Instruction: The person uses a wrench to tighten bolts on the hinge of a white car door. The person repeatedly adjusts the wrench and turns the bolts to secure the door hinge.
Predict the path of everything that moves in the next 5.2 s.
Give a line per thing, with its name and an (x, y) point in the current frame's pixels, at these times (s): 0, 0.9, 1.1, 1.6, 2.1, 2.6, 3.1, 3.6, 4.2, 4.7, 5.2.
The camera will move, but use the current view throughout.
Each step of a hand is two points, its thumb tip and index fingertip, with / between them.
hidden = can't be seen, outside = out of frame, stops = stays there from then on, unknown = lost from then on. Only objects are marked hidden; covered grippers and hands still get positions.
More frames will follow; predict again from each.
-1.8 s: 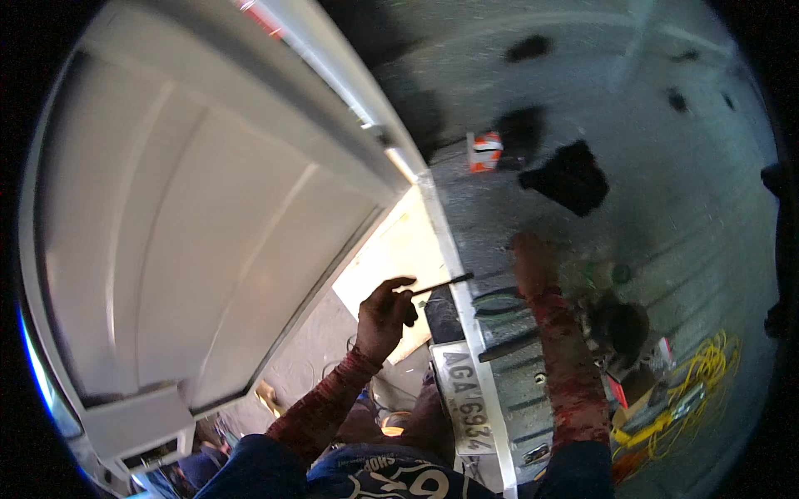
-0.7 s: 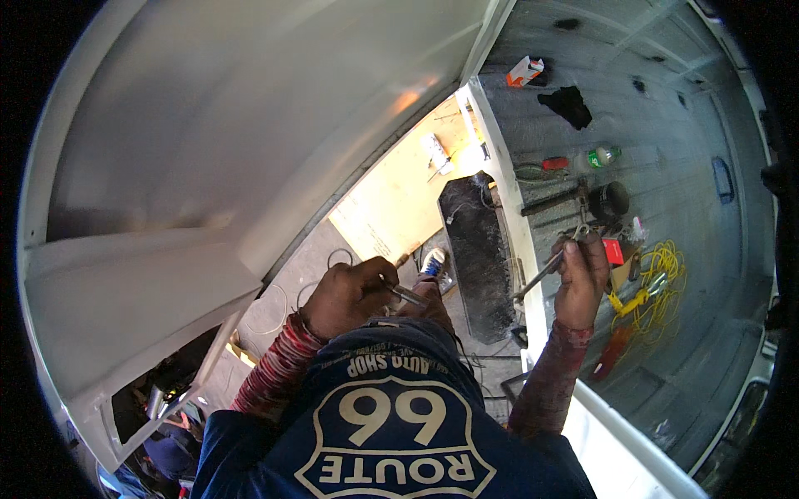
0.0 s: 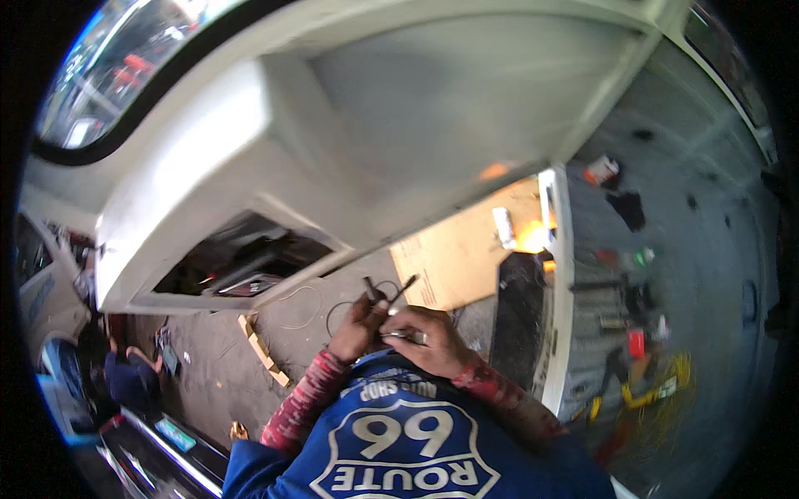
silver combination wrench: (402, 336) hidden hidden (220, 277) (173, 270) (176, 219) (150, 232) (172, 214) stops
L-shaped socket wrench: (392, 297) (349, 343) (331, 326) (223, 281) (183, 259) (157, 274) (151, 286) (154, 286) (139, 275) (133, 271) (135, 295)
left hand: (384, 304)/(386, 299) (349, 351)/(348, 351) (326, 330)/(328, 333) (215, 277)/(224, 291) (167, 261)/(180, 277) (170, 219)/(181, 227) (144, 232)/(154, 236) (168, 209)/(177, 218) (171, 206)/(178, 217) (163, 209)/(178, 220) (175, 209)/(188, 197)
right hand: (390, 337)/(388, 326) (458, 324)/(462, 318) (391, 315)/(393, 301) (241, 313)/(248, 303) (178, 275)/(186, 262) (148, 294)/(161, 271) (143, 297)/(156, 286) (143, 289)/(157, 286) (135, 276)/(153, 278) (136, 264)/(157, 265) (153, 297)/(162, 297)

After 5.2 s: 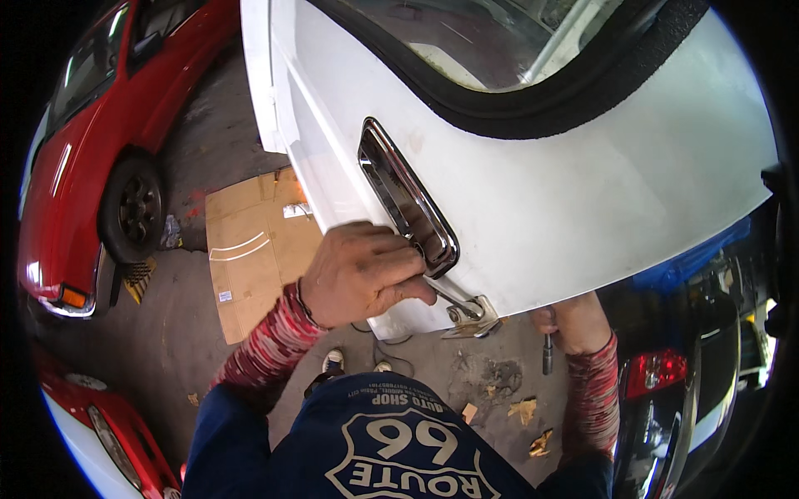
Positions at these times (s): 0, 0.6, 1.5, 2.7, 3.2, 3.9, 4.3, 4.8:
silver combination wrench: (443, 292) (438, 317) (438, 285) (407, 272) (363, 249) (413, 281) (422, 220) (591, 382)
L-shaped socket wrench: (548, 347) (520, 348) hidden hidden hidden hidden hidden hidden
small metal hinge bolt: (477, 308) (480, 312) (486, 315) hidden (486, 327) (487, 322) (479, 314) (474, 315)
left hand: (431, 298)/(412, 276) (425, 324)/(426, 323) (422, 283)/(409, 267) (388, 244)/(381, 245) (354, 238)/(380, 241) (399, 261)/(432, 269) (443, 223)/(444, 223) (531, 356)/(541, 314)
right hand: (535, 279)/(527, 275) (540, 314)/(534, 289) (521, 307)/(522, 283) (511, 317)/(528, 279) (505, 324)/(545, 274) (506, 323)/(532, 269) (500, 308)/(519, 271) (509, 326)/(525, 278)

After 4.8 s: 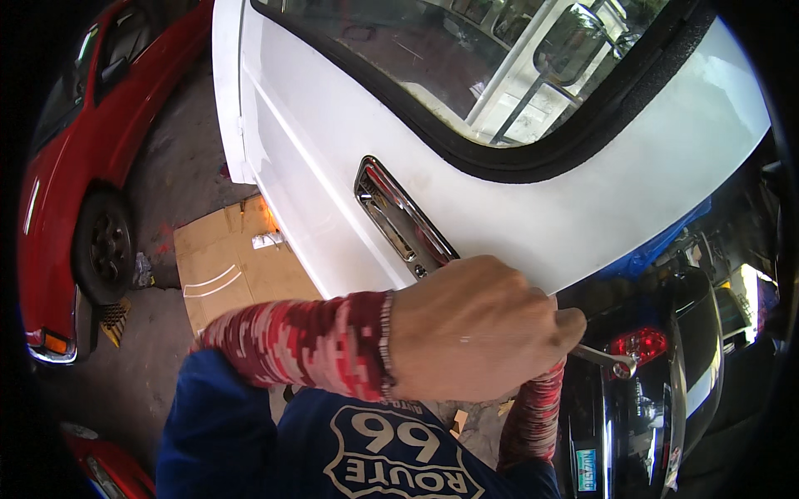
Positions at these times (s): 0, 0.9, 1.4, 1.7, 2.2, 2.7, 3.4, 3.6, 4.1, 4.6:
silver combination wrench: (584, 353) (400, 304) (495, 278) (512, 245) (390, 293) (567, 342) (361, 298) (318, 276) (331, 305) (378, 447)
L-shaped socket wrench: hidden (486, 348) (495, 372) hidden hidden hidden hidden hidden hidden hidden
small metal hinge bolt: (474, 320) (465, 325) (464, 330) (464, 334) (462, 340) (460, 340) stops
left hand: (535, 342)/(537, 310) (380, 284)/(412, 288) (495, 334)/(489, 285) (489, 334)/(476, 280) (386, 275)/(408, 283) (514, 360)/(514, 311) (377, 309)/(379, 312) (318, 265)/(333, 277) (319, 289)/(334, 301) (401, 444)/(402, 434)
right hand: (504, 326)/(511, 284) (505, 298)/(512, 277) (502, 313)/(504, 301) (504, 308)/(509, 303) (507, 308)/(521, 286) (508, 319)/(514, 300) (469, 350)/(503, 292) (468, 348)/(513, 283) (471, 365)/(505, 293) (460, 354)/(506, 293)

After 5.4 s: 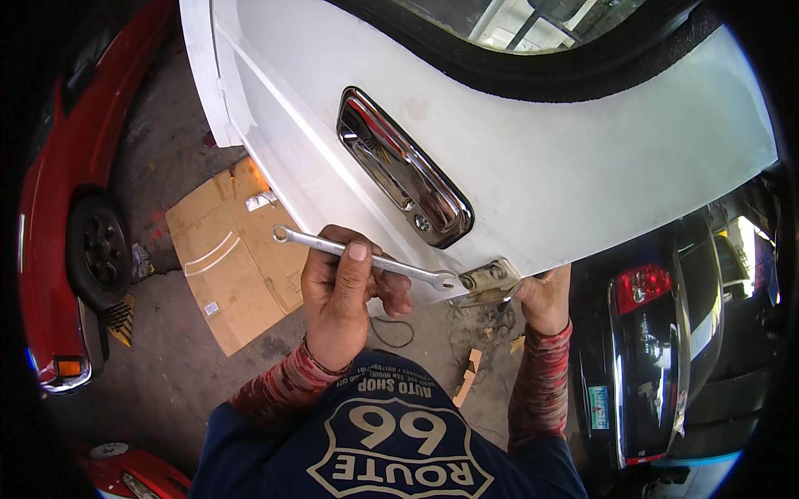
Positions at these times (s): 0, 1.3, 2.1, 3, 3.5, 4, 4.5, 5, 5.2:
silver combination wrench: (371, 259) (418, 242) (633, 269) (421, 249) (486, 184) (451, 162) (413, 228) (633, 249) (510, 151)
L-shaped socket wrench: hidden hidden hidden (511, 313) (515, 321) (526, 322) (518, 318) (510, 313) (507, 311)
small metal hinge bolt: (496, 272) (496, 278) hidden (490, 277) (486, 286) (496, 283) (493, 285) (497, 280) (499, 278)
left hand: (354, 242)/(370, 255) (401, 234)/(417, 224) (574, 295)/(564, 262) (399, 235)/(423, 232) (523, 231)/(497, 206) (480, 212)/(467, 202) (402, 216)/(421, 216) (545, 294)/(555, 242) (529, 221)/(507, 192)
right hand: (504, 292)/(534, 216) (504, 296)/(519, 221) (484, 294)/(496, 243) (505, 299)/(517, 221) (501, 305)/(503, 235) (509, 300)/(509, 224) (502, 300)/(513, 231) (501, 290)/(513, 238) (510, 300)/(512, 230)

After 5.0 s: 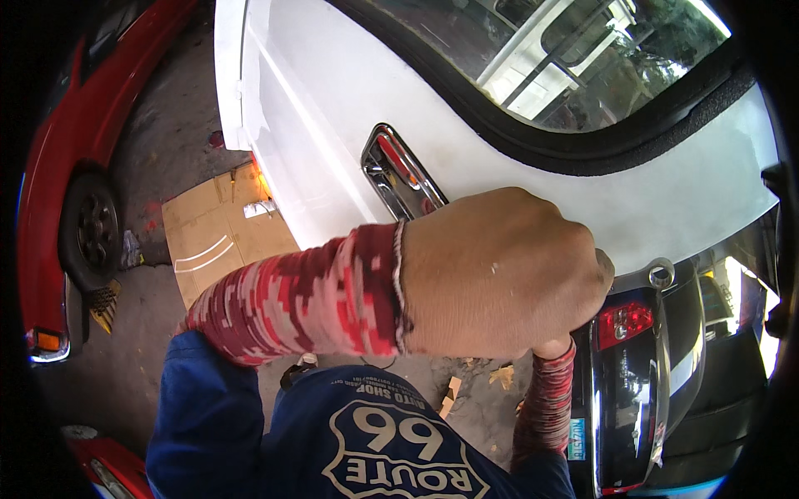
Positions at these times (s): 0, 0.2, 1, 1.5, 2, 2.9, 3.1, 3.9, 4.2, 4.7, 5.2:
silver combination wrench: (618, 282) (538, 205) (426, 270) (633, 336) (425, 246) (615, 254) (462, 222) (447, 228) (467, 226) (395, 294) (437, 317)
L-shaped socket wrench: (507, 336) (504, 335) hidden hidden (493, 340) (504, 350) (501, 348) (510, 358) (512, 354) (520, 315) (514, 311)
left hand: (546, 316)/(557, 274) (548, 256)/(530, 234) (417, 259)/(434, 256) (558, 333)/(572, 303) (430, 237)/(440, 242) (567, 325)/(563, 297) (488, 248)/(483, 242) (461, 239)/(463, 238) (474, 245)/(480, 233) (422, 305)/(420, 293) (453, 307)/(439, 289)
right hand: (500, 315)/(513, 270) (510, 323)/(512, 263) (504, 323)/(511, 273) (510, 327)/(522, 280) (506, 324)/(512, 262) (500, 327)/(501, 272) (503, 330)/(502, 265) (506, 329)/(493, 267) (502, 324)/(511, 259) (526, 278)/(512, 293) (506, 293)/(516, 277)

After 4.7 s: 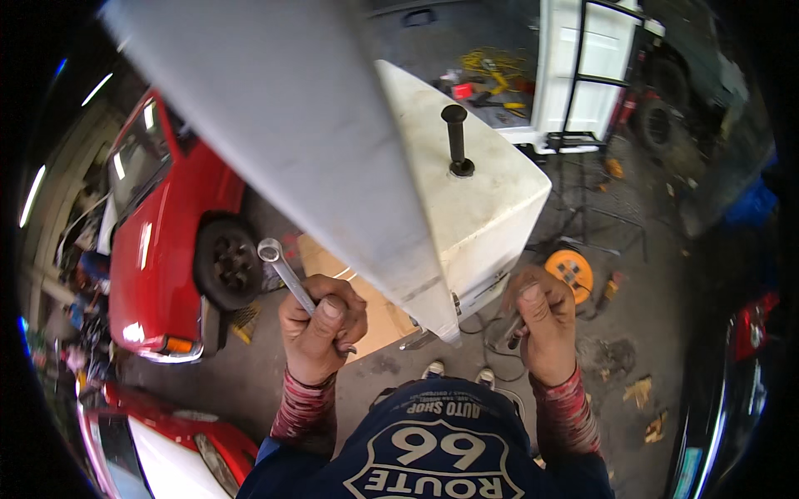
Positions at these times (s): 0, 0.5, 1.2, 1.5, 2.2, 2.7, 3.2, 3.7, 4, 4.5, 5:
silver combination wrench: (301, 293) (374, 321) hidden hidden hidden (328, 332) (380, 318) (428, 303) (427, 302) (432, 305) (413, 331)
L-shaped socket wrench: (514, 329) (487, 323) (485, 308) (492, 279) (463, 297) (471, 285) hidden hidden hidden hidden (488, 375)
left hand: (328, 305)/(351, 296) (404, 313)/(392, 294) (302, 332)/(317, 322) (330, 337)/(343, 313) (369, 336)/(362, 317) (379, 331)/(371, 320) (436, 302)/(427, 290) (423, 321)/(443, 314) (423, 324)/(446, 325) (411, 323)/(437, 330) (398, 332)/(412, 324)
right hand: (515, 279)/(512, 299) (477, 300)/(477, 277) (498, 316)/(500, 299) (500, 284)/(509, 259) (465, 307)/(484, 270) (485, 286)/(498, 271) (527, 259)/(521, 248) (513, 290)/(525, 248) (503, 279)/(539, 218) (489, 298)/(533, 230) (459, 332)/(523, 257)

